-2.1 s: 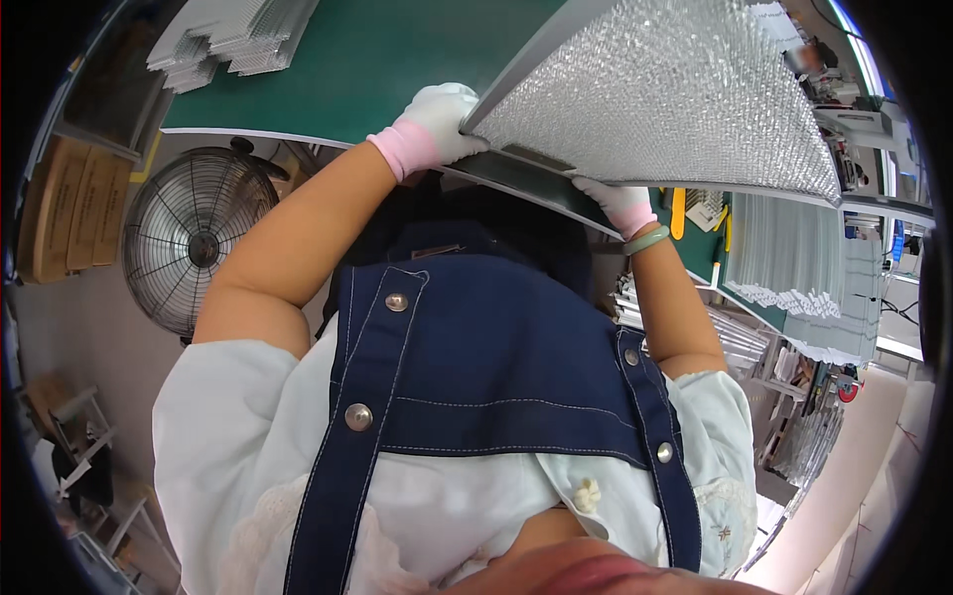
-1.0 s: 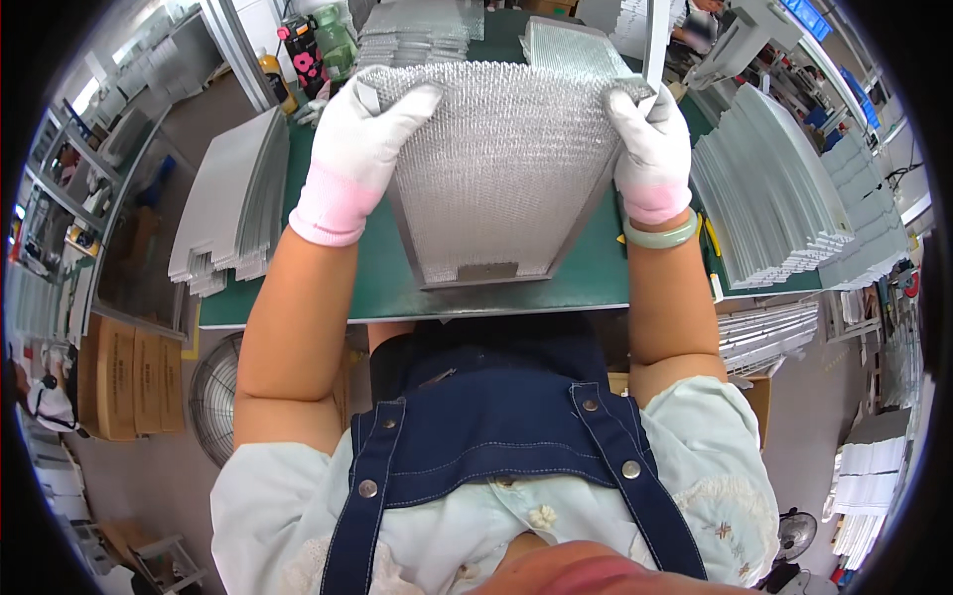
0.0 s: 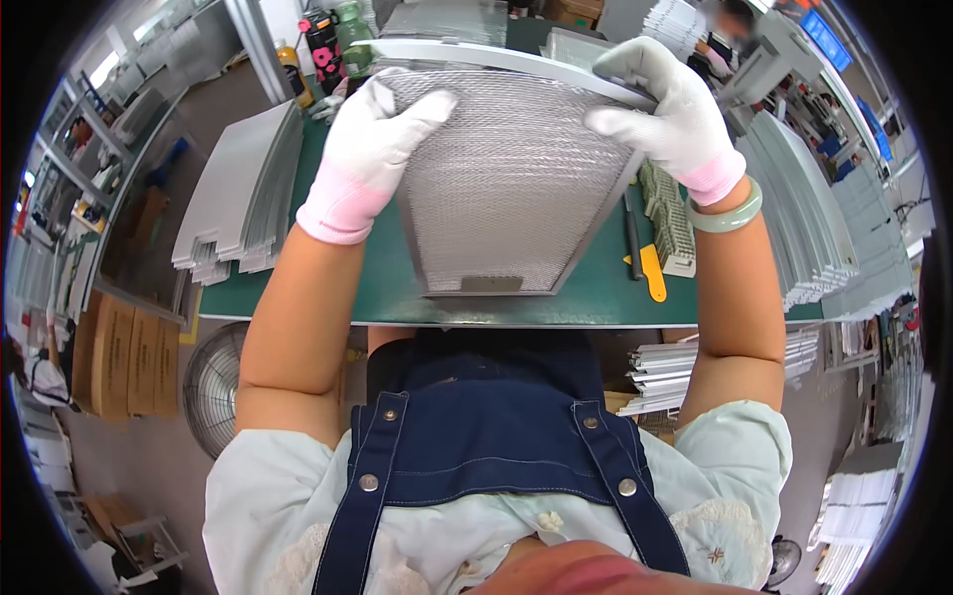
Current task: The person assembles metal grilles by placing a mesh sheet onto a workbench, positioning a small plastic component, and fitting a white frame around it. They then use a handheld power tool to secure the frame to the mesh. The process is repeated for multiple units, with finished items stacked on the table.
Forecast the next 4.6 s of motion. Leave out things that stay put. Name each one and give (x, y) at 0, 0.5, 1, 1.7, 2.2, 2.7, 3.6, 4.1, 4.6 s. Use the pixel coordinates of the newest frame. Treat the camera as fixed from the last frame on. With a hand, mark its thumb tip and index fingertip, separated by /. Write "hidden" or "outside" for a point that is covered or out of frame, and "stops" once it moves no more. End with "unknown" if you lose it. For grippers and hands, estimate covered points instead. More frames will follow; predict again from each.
framed metal mesh grille: (506, 181) (500, 172) (500, 164) (497, 164) (490, 167) (487, 176) (475, 183) (471, 190) (482, 204)
left hand: (448, 93)/(448, 70) (445, 85)/(452, 74) (431, 65)/(385, 37) (429, 67)/(390, 36) (435, 84)/(394, 33) (439, 96)/(399, 45) (453, 102)/(413, 45) (450, 107)/(408, 63) (440, 148)/(385, 104)
right hand: (592, 120)/(587, 57) (578, 86)/(563, 51) (591, 90)/(580, 57) (591, 93)/(582, 64) (549, 74)/(532, 44) (541, 82)/(537, 53) (506, 82)/(484, 41) (489, 92)/(468, 49) (483, 108)/(464, 63)

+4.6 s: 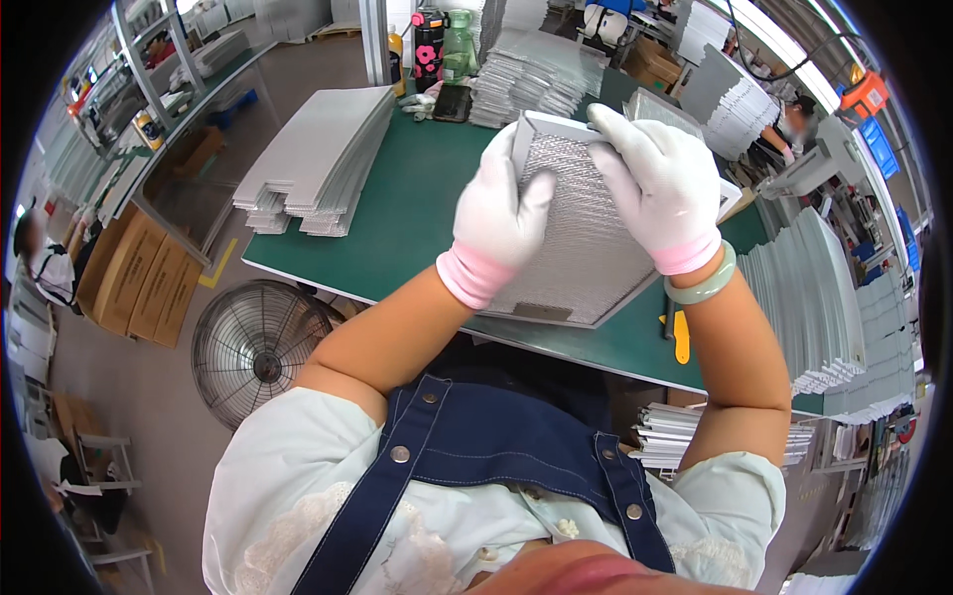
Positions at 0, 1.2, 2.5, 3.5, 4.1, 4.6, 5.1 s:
framed metal mesh grille: (578, 231) (589, 214) (588, 212) (608, 219) (604, 215) stops
small mallet with black handle: (670, 308) (709, 263) (676, 310) stops
orange power screwdriver with gray screw feeder: (844, 138) (844, 138) (844, 138) (768, 216) (774, 226) stops
left hand: (554, 174)/(515, 121) (639, 301)/(638, 268) (632, 303)/(631, 273) (670, 298)/(684, 266) (672, 298)/(686, 266) stops
right hand: (600, 152)/(598, 113) (702, 273)/(703, 256) (701, 263)/(699, 262) (857, 146)/(844, 128) (860, 187)/(847, 164) unknown

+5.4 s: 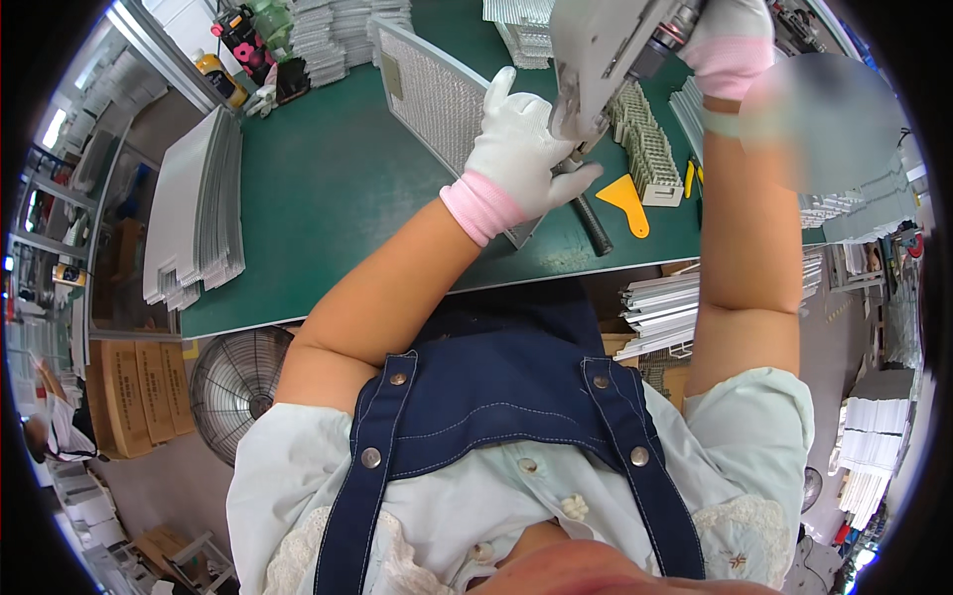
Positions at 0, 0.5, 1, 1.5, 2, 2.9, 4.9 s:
framed metal mesh grille: (456, 119) (455, 121) (455, 120) (456, 119) (455, 118) (400, 238) (582, 284)
orange power screwdriver with gray screw feeder: (640, 30) (640, 33) (712, 57) (598, 37) (594, 41) outside (680, 114)
left hand: (595, 176)/(592, 131) (582, 171)/(584, 130) (580, 172)/(588, 128) (588, 172)/(586, 127) (580, 177)/(581, 129) (520, 294)/(514, 265) (530, 275)/(530, 248)
right hand: outside outside (753, 15)/(725, 5) outside outside unknown

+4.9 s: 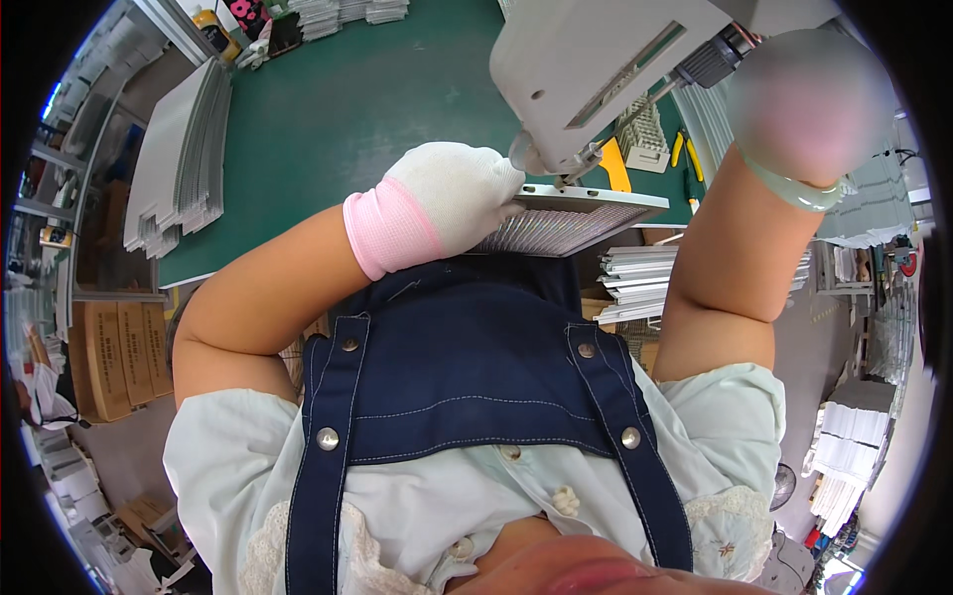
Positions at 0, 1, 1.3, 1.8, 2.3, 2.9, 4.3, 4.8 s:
framed metal mesh grille: (554, 226) (543, 213) (541, 211) (536, 209) (537, 207) (537, 210) (370, 98) (370, 98)
orange power screwdriver with gray screw feeder: (655, 52) (590, 19) (591, 19) (564, 19) (570, 18) (576, 19) (675, 104) (668, 120)
left hand: (500, 213)/(502, 187) (522, 188)/(501, 169) (521, 183)/(503, 158) (516, 178)/(526, 141) (526, 176)/(551, 133) (524, 180)/(521, 152) (548, 108)/(575, 90) (560, 149)/(578, 141)

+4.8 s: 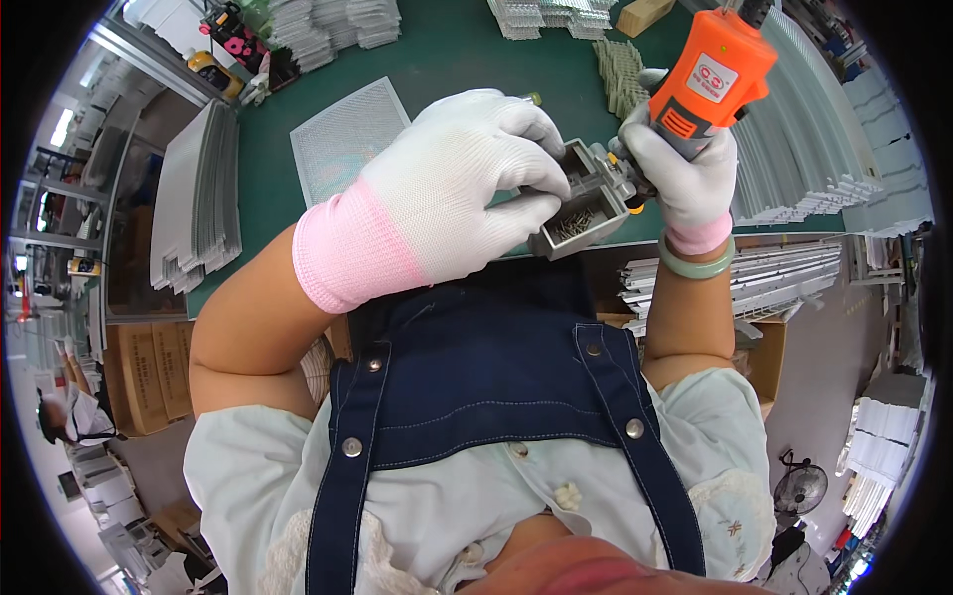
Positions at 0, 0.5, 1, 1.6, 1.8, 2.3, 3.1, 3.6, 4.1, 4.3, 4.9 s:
orange power screwdriver with gray screw feeder: (663, 141) (661, 159) (663, 167) (658, 175) (654, 166) (637, 192) (618, 211) (610, 219) (611, 223) stops
left hand: (533, 199)/(554, 186) (535, 243)/(544, 221) (537, 233)/(553, 217) (520, 248)/(536, 234) (518, 230)/(520, 221) (525, 280)/(514, 270) (495, 277)/(519, 268) (471, 306)/(508, 290) (492, 299)/(512, 287) (507, 298)/(518, 285) (487, 316)/(539, 286)
right hand: (626, 129)/(641, 86) (612, 154)/(621, 105) (608, 155)/(615, 108) (596, 172)/(603, 116) (596, 162)/(611, 112) (578, 194)/(586, 148) (573, 202)/(581, 163) (572, 206)/(579, 169) stops

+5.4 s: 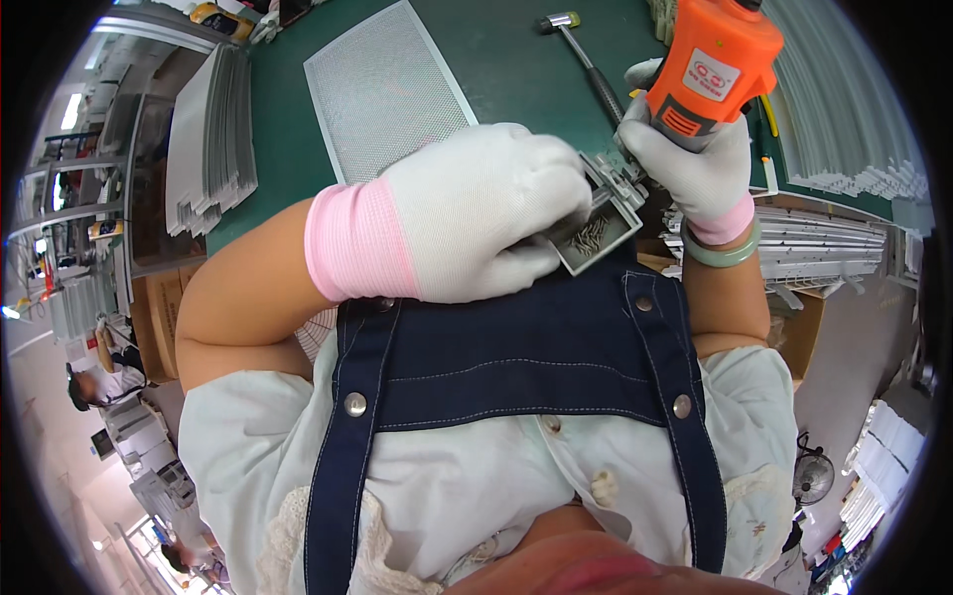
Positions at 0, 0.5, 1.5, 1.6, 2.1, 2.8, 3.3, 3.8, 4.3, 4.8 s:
framed metal mesh grille: (393, 107) (393, 107) (393, 107) (393, 107) (387, 103) (339, 98) (262, 128) (323, 95) (341, 98) (384, 117)
small mallet with black handle: (593, 74) (593, 74) (593, 74) (593, 74) (593, 74) (593, 74) (596, 76) outside outside (467, 7)
orange power screwdriver with gray screw feeder: (666, 141) (722, 125) (657, 114) (563, 90) hidden hidden hidden hidden hidden hidden
left hand: (534, 260)/(596, 207) (634, 279)/(695, 150) (640, 251)/(659, 123) (588, 230)/(573, 72) (379, 210)/(371, 170) (428, 203)/(330, 156) (253, 203)/(238, 187) (295, 200)/(282, 182) (385, 202)/(372, 158) (423, 230)/(409, 183)
right hand: (625, 127)/(630, 83) (674, 92)/(664, 46) (657, 90)/(643, 46) (703, 52)/(698, 32) unknown

